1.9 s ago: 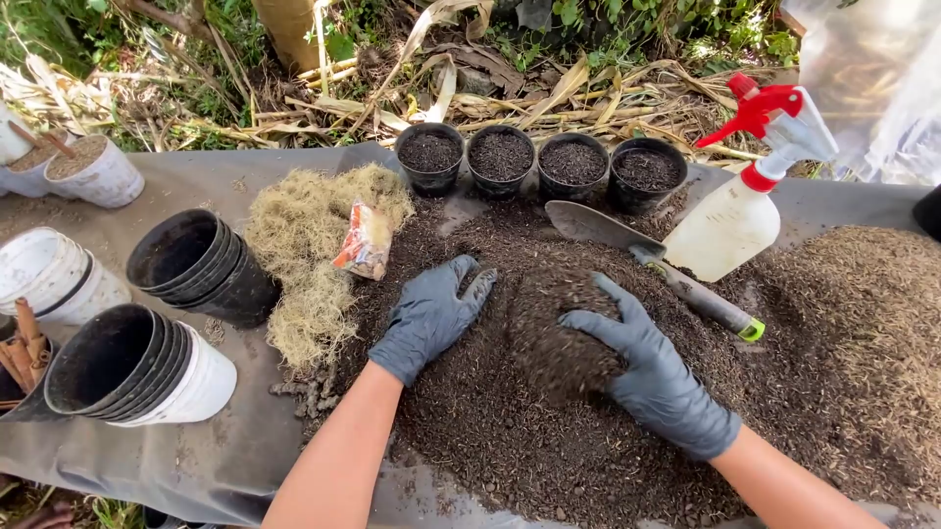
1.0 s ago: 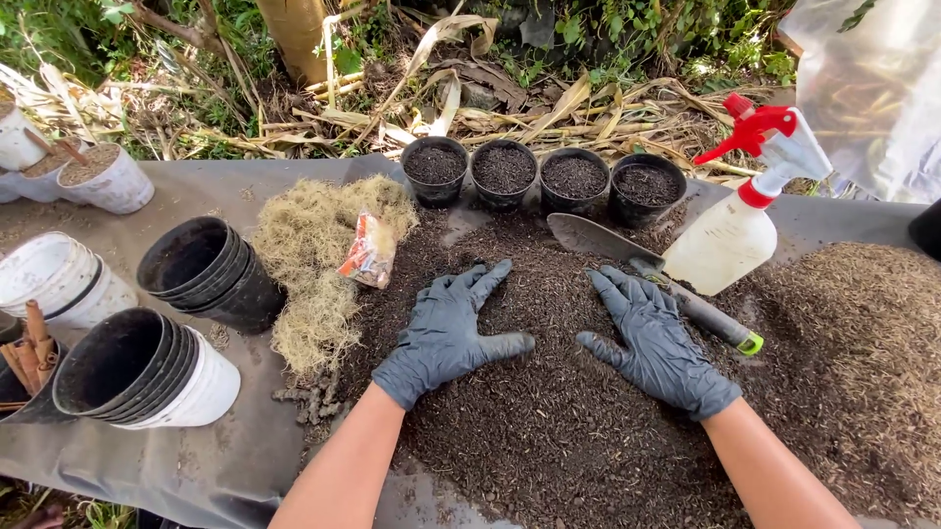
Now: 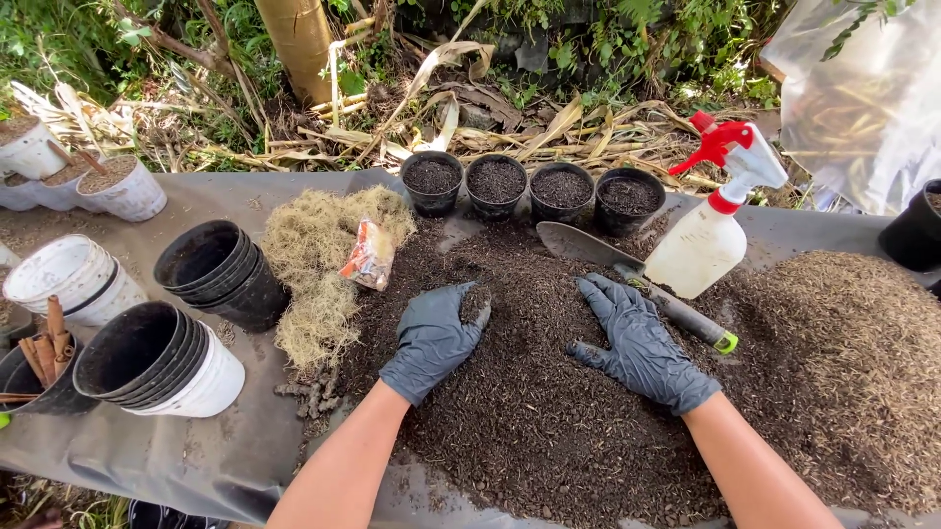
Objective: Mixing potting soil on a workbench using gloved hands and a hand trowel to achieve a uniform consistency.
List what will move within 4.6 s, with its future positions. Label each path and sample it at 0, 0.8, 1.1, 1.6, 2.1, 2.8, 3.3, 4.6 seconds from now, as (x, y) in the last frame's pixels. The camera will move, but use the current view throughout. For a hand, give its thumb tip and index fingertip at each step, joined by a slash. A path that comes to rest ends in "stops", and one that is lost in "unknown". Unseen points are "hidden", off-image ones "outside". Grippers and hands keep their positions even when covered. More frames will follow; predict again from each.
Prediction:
pile of dark potting soil: (529, 382) (539, 386) (538, 381) (526, 385) (529, 383) (523, 378) (532, 380) (551, 386)
left hand: (493, 312)/(477, 288) (545, 380)/(542, 276) (524, 362)/(527, 291) (482, 417)/(418, 290) (489, 409)/(462, 317) (435, 344)/(393, 300) (457, 305)/(445, 261) (554, 370)/(554, 287)
right hand: (566, 347)/(573, 275) (568, 349)/(574, 279) (570, 345)/(576, 278) (573, 348)/(579, 285) (574, 346)/(578, 282) (574, 348)/(578, 284) (570, 347)/(576, 283) (583, 346)/(601, 270)

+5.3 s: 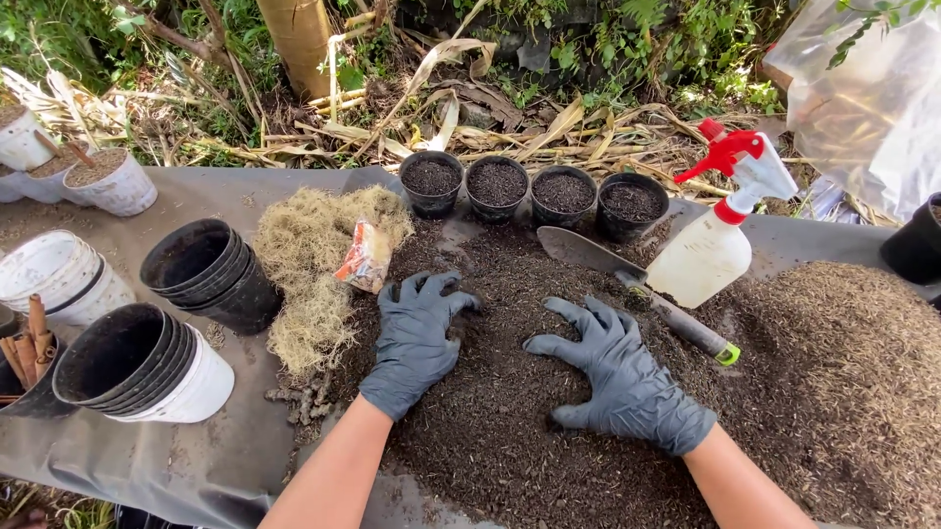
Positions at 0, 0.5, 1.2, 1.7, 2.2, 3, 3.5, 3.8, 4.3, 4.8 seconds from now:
metal hand trowel with grey and green handle: (637, 278) (637, 278) (637, 278) (637, 278) (637, 278) (616, 274) (695, 291) (723, 339) (662, 311) (627, 360)
pile of dark potting soil: (522, 391) (540, 384) (522, 401) (519, 396) (537, 382) (537, 366) (540, 367) (551, 376) (541, 377) (541, 374)
left hand: (454, 341)/(473, 306) (484, 312)/(483, 273) (456, 296)/(462, 263) (455, 298)/(455, 265) (470, 304)/(464, 267) (457, 276)/(448, 264) (463, 286)/(458, 258) (465, 286)/(463, 262) (474, 282)/(487, 258) (449, 271)/(459, 249)
right hand: (556, 425)/(528, 348) (612, 363)/(585, 311) (483, 403)/(464, 369) (489, 403)/(463, 362) (660, 307)/(671, 302) (646, 319)/(645, 315) (712, 326)/(737, 363) (752, 413)/(732, 331) (682, 382)/(676, 323) (700, 403)/(641, 348)

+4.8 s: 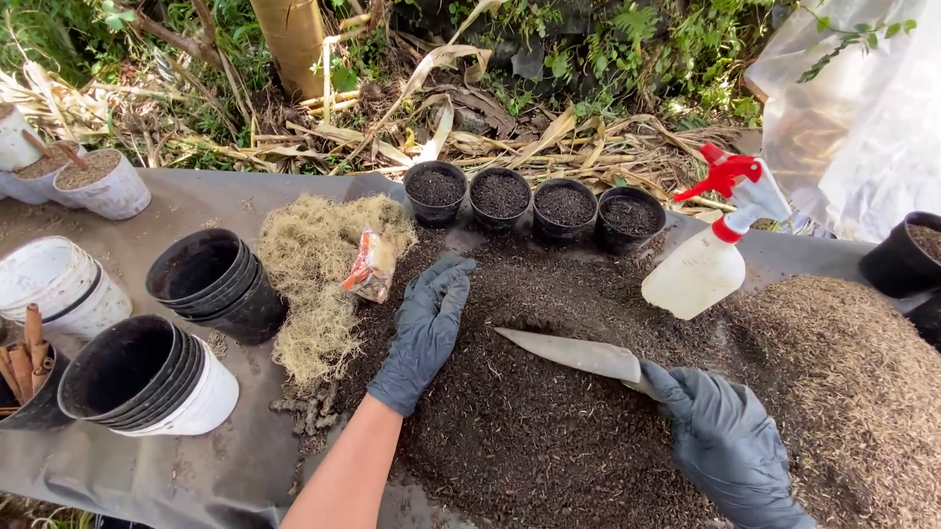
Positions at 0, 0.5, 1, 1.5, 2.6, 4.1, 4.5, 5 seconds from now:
metal hand trowel with grey and green handle: (629, 370) (723, 379) (588, 514) (573, 457) (680, 467) (642, 313) (646, 291) (654, 288)
left hand: (460, 282)/(468, 261) (484, 309)/(499, 282) (440, 271)/(469, 267) (469, 297)/(508, 292) (486, 306)/(514, 285) (486, 342)/(492, 298) (492, 310)/(483, 269) (484, 288)/(483, 250)
right hand: (699, 413)/(645, 360) (749, 409)/(743, 376) (615, 512)/(632, 519) (585, 452)/(631, 460) (758, 475)/(685, 439) (658, 345)/(654, 317) (669, 326)/(649, 298) (667, 322)/(665, 290)

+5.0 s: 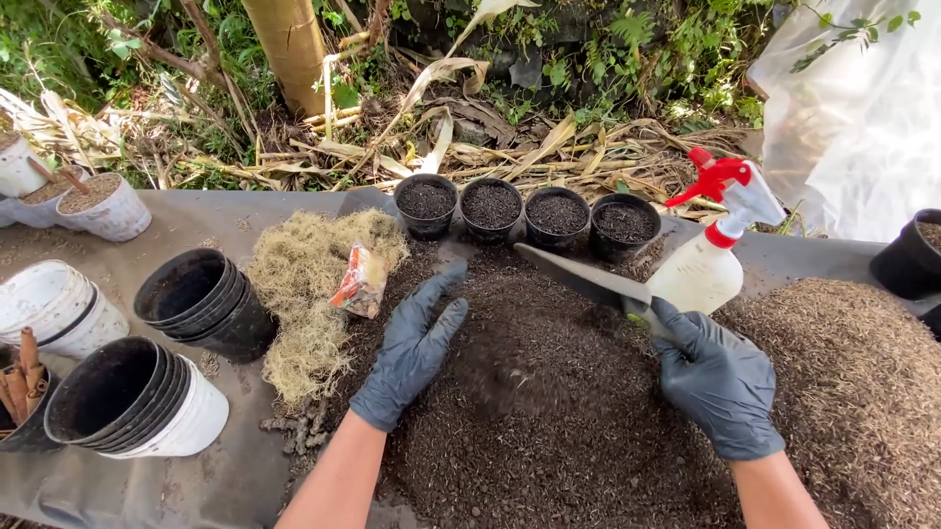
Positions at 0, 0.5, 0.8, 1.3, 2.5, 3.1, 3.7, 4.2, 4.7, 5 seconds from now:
metal hand trowel with grey and green handle: (641, 297) (623, 318) (617, 320) (601, 366) (631, 303) (629, 298) (609, 317) (624, 299) (608, 314) (626, 292)
left hand: (463, 302)/(464, 264) (498, 374)/(499, 321) (483, 353)/(479, 305) (443, 301)/(458, 281) (455, 305)/(463, 280) (473, 311)/(469, 278) (492, 356)/(487, 298) (436, 295)/(443, 275) (462, 311)/(459, 281) (469, 306)/(466, 256)
right hand: (658, 331)/(655, 299) (665, 363)/(637, 323) (647, 361)/(624, 326) (645, 357)/(603, 346) (671, 344)/(639, 310) (668, 338)/(638, 300) (649, 360)/(628, 323) (662, 346)/(637, 307) (642, 350)/(625, 324) (638, 332)/(634, 301)

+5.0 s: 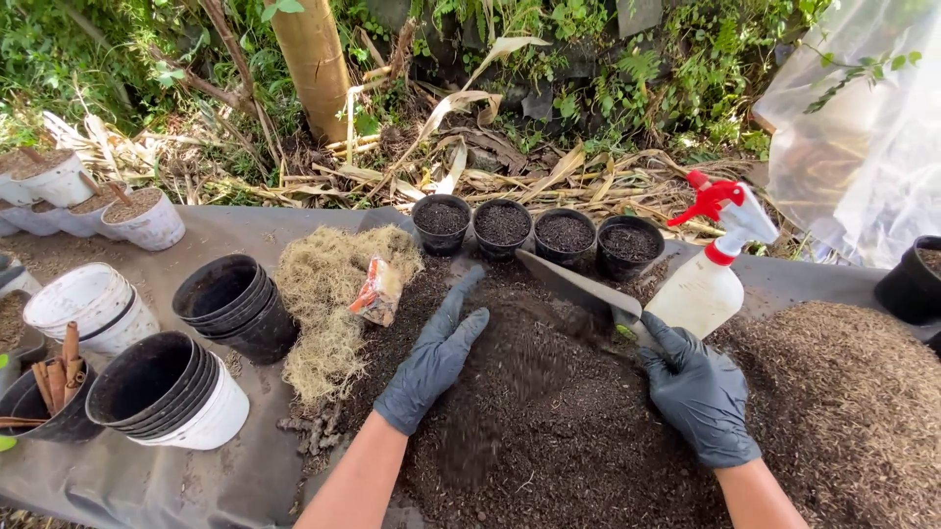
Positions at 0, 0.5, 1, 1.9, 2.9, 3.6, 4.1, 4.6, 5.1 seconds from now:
metal hand trowel with grey and green handle: (632, 309) (624, 313) (632, 311) (613, 308) (614, 324) (626, 326) (585, 321) stops
left hand: (482, 314)/(480, 268) (536, 373)/(574, 350) (508, 355)/(493, 300) (510, 331)/(513, 284) (479, 405)/(456, 332) (514, 369)/(515, 334) (503, 353)/(509, 309) (502, 393)/(521, 341) (476, 342)/(479, 316)
right hand: (645, 347)/(640, 317) (641, 348)/(639, 331) (654, 353)/(635, 325) (637, 349)/(633, 327) (636, 350)/(628, 331) (655, 351)/(654, 329) (552, 452)/(566, 349) (534, 397)/(512, 354) (601, 375)/(601, 325)

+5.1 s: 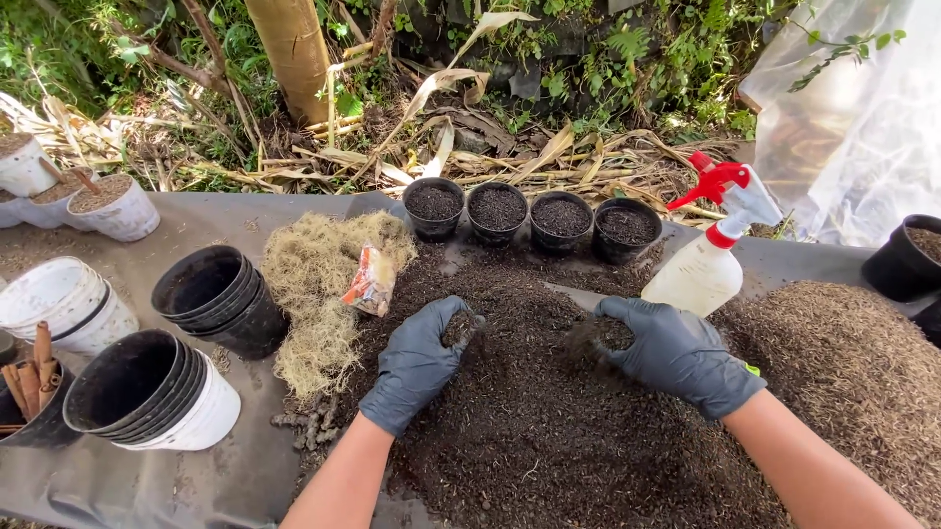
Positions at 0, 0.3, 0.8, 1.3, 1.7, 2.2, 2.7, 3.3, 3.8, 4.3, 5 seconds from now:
metal hand trowel with grey and green handle: (597, 304) (597, 304) (597, 304) (597, 304) (597, 304) (597, 304) (597, 304) (647, 304) (654, 294) (582, 283) (680, 314)
pile of dark potting soil: (537, 400) (529, 387) (533, 371) (536, 382) (538, 383) (522, 387) (539, 378) (535, 372) (538, 375) (538, 381) (545, 378)
left hand: (473, 329)/(475, 302) (475, 333)/(472, 315) (454, 303)/(460, 281) (434, 294)/(453, 282) (431, 293)/(456, 289) (456, 307)/(463, 294) (505, 413)/(519, 319) (500, 266)/(490, 250) (503, 345)/(497, 292) (466, 313)/(434, 281) (470, 312)/(451, 280)
right hand: (600, 359)/(598, 308) (597, 368)/(590, 345) (529, 461)/(499, 418) (511, 422)/(486, 412) (453, 496)/(425, 461) (546, 406)/(523, 382) (566, 456)/(555, 449) (658, 351)/(676, 343) (670, 337)/(672, 304) (590, 308)/(588, 290) (685, 356)/(692, 339)

